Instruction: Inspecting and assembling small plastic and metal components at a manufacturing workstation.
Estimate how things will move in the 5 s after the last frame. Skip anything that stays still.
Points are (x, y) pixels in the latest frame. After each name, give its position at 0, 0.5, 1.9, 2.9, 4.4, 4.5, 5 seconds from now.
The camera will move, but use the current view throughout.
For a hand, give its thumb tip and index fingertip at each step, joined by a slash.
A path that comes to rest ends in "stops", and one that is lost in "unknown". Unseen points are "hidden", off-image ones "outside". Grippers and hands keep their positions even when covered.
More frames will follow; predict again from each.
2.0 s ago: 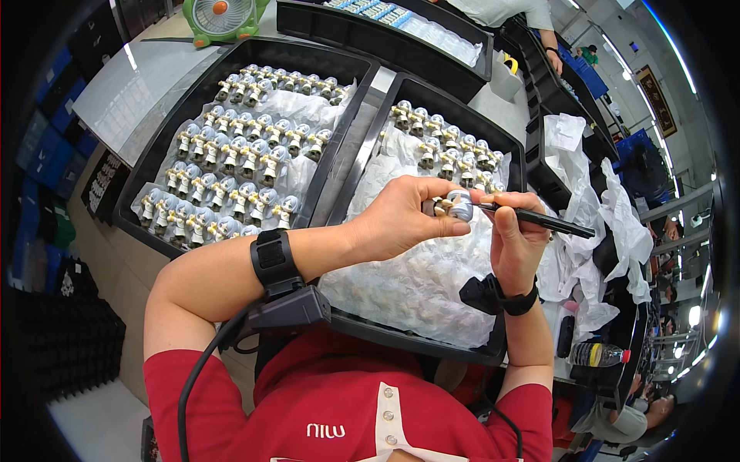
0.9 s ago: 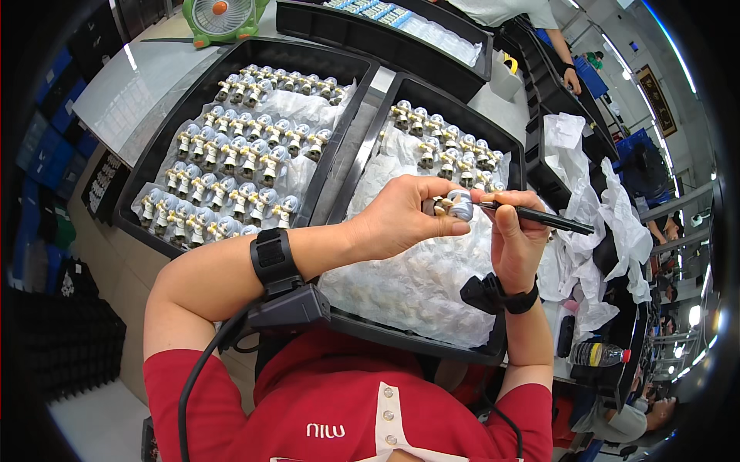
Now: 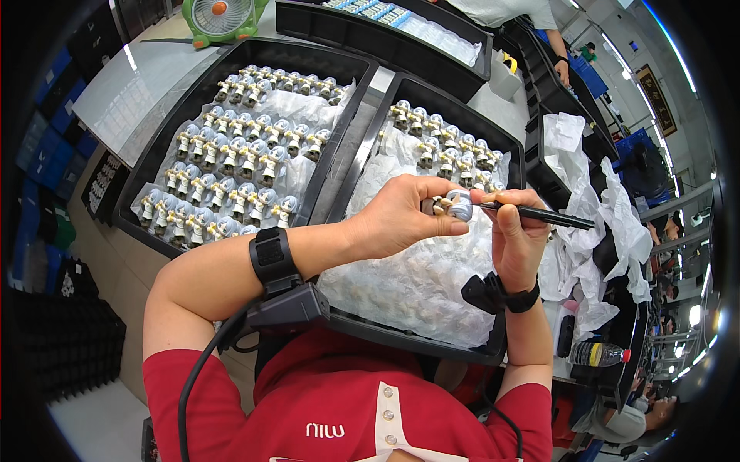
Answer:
small blue-haired figurine in white outfit: (451, 206) (450, 205) (451, 207) (451, 206) (424, 184) (411, 181) (425, 200)
black pen-shaped tool: (536, 214) (537, 215) (537, 215) (535, 213) (423, 254) stops
left hand: (466, 229)/(473, 204) (464, 230)/(469, 203) (464, 232)/(469, 205) (464, 232)/(471, 204) (437, 197)/(444, 167) (424, 188)/(426, 168) (438, 220)/(445, 187)
right hand: (500, 211)/(501, 198) (499, 212)/(502, 198) (501, 213)/(502, 199) (507, 209)/(503, 195) (508, 181)/(500, 177) (562, 184)/(552, 173) (519, 283)/(517, 280)

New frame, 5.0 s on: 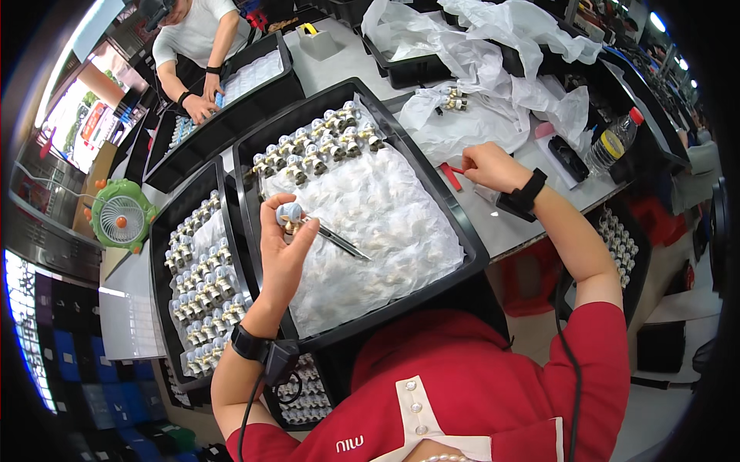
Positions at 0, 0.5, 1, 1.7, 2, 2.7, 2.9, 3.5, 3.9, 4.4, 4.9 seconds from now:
small blue-haired figurine in white outfit: (290, 219) (295, 217) (293, 216) (290, 217) (289, 217) (291, 215) (287, 212) (287, 210) (254, 212) stops
red-handled paintbrush: (460, 171) (459, 145) (353, 94) (286, 147) (294, 129) (296, 134) (347, 73) hidden hidden hidden hidden
left hand: (313, 220)/(296, 196) (322, 217)/(301, 189) (322, 212)/(303, 194) (320, 211)/(296, 193) (321, 213)/(299, 193) (323, 216)/(301, 192) (315, 213)/(299, 187) (315, 211)/(301, 186) (249, 198)/(268, 170) (242, 197)/(279, 180) (242, 195)/(268, 174)
right hand: (472, 169)/(470, 168) (473, 144)/(474, 141) (351, 62)/(348, 67) (272, 143)/(279, 137) (278, 130)/(284, 121) (290, 110)/(291, 113) (349, 43)/(345, 47) (427, 119)/(435, 121) (299, 242)/(232, 182) (294, 225)/(252, 176) (295, 221)/(252, 166)

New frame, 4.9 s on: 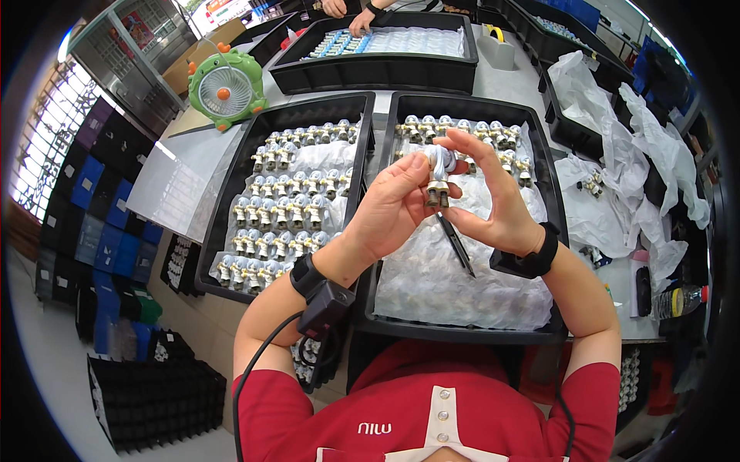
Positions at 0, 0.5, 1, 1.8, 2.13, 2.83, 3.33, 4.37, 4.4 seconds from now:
small blue-haired figurine in white outfit: (438, 176) (438, 176) (442, 174) (307, 135) (303, 142) (297, 155) stops
small blue-haired figurine in white outfit: (592, 187) (592, 187) (592, 187) (592, 187) (592, 187) (592, 187) (598, 185) (446, 144) (439, 146)
left hand: (421, 152)/(451, 149) (454, 185)/(432, 138) (474, 206)/(442, 134) (317, 141)/(313, 125) (303, 150)/(304, 141) (419, 141)/(423, 123) (464, 280)/(479, 255) (438, 155)/(429, 113) (433, 153)/(424, 111)
right hand: (453, 209)/(453, 133) (457, 193)/(442, 150) (443, 212)/(445, 145) (451, 186)/(443, 139) (465, 176)/(459, 136) (464, 192)/(455, 149) (597, 193)/(599, 193) (481, 144)/(460, 129) (474, 146)/(455, 131)

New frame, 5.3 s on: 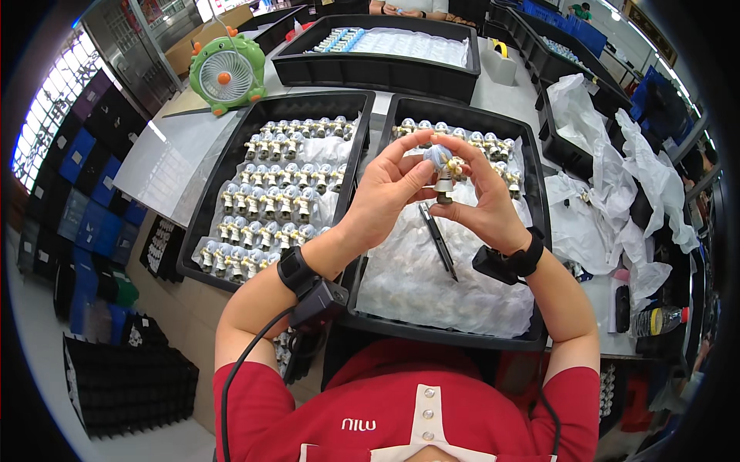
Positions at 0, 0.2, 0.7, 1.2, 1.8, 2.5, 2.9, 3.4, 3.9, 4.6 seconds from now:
small blue-haired figurine in white outfit: (444, 173) (441, 173) (435, 179) (438, 178) (432, 178) (436, 175) (436, 170) (321, 112) hidden hidden
left hand: (431, 162)/(431, 134) (431, 163)/(431, 135) (441, 178)/(435, 137) (438, 174)/(433, 138) (426, 161)/(436, 147) (415, 152)/(450, 154) (422, 155)/(449, 152) (332, 116)/(327, 106) (305, 140)/(306, 132) (343, 128)/(342, 106)
right hand: (434, 211)/(445, 139) (433, 214)/(443, 139) (434, 212)/(440, 144) (428, 223)/(437, 147) (435, 210)/(446, 153) (440, 213)/(457, 135) (443, 208)/(451, 144) (460, 173)/(464, 131) (589, 171)/(587, 153) (576, 206)/(578, 192)

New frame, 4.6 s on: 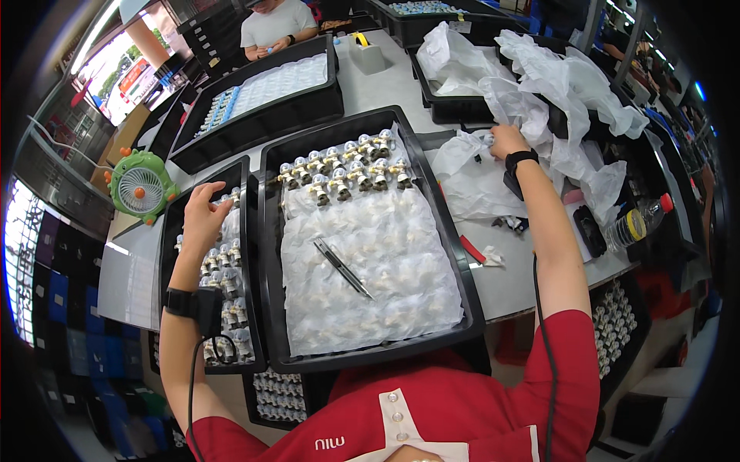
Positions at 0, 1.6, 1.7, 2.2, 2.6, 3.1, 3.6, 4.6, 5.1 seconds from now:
small blue-haired figurine in white outfit: (489, 141) (284, 221) (285, 222) (288, 227) (292, 230) (288, 241) (286, 237) (287, 234) (282, 232)
left hand: (229, 204)/(222, 185) (285, 214)/(296, 198) (286, 214)/(297, 200) (291, 217)/(295, 200) (283, 221)/(295, 199) (280, 218)/(312, 204) (276, 216)/(311, 197) (272, 214)/(307, 201) (268, 213)/(300, 197)
right hand: (497, 150)/(494, 135) (312, 250)/(284, 183) (314, 249)/(285, 184) (317, 250)/(291, 196) (318, 251)/(296, 193) (312, 260)/(282, 192) (309, 269)/(287, 182) (310, 267)/(286, 198) (306, 264)/(287, 199)

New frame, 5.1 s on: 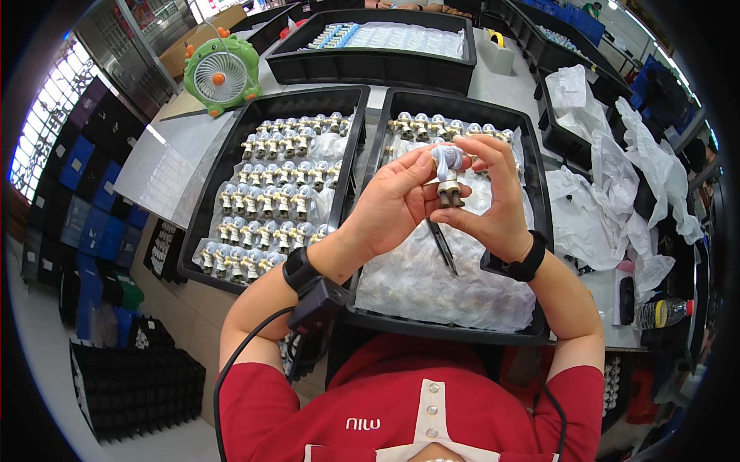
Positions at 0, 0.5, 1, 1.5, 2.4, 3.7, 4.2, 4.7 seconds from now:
small blue-haired figurine in white outfit: (447, 174) (443, 155) (444, 153) (326, 119) hidden (314, 140) stops
small blue-haired figurine in white outfit: hidden hidden hidden (432, 154) (432, 154) (415, 149) stops
left hand: (426, 149)/(458, 150) (414, 143)/(438, 129) (429, 148)/(434, 132) (334, 126)/(325, 113) (319, 135)/(323, 113) (403, 159)/(406, 135) (406, 167)/(404, 137) (390, 154)/(401, 139)
right hand: (435, 217)/(456, 146) (451, 194)/(473, 169) (458, 187)/(473, 167) (469, 154)/(471, 141) (467, 162)/(464, 155) (414, 183)/(420, 113) (410, 190)/(418, 123) (415, 186)/(422, 120)

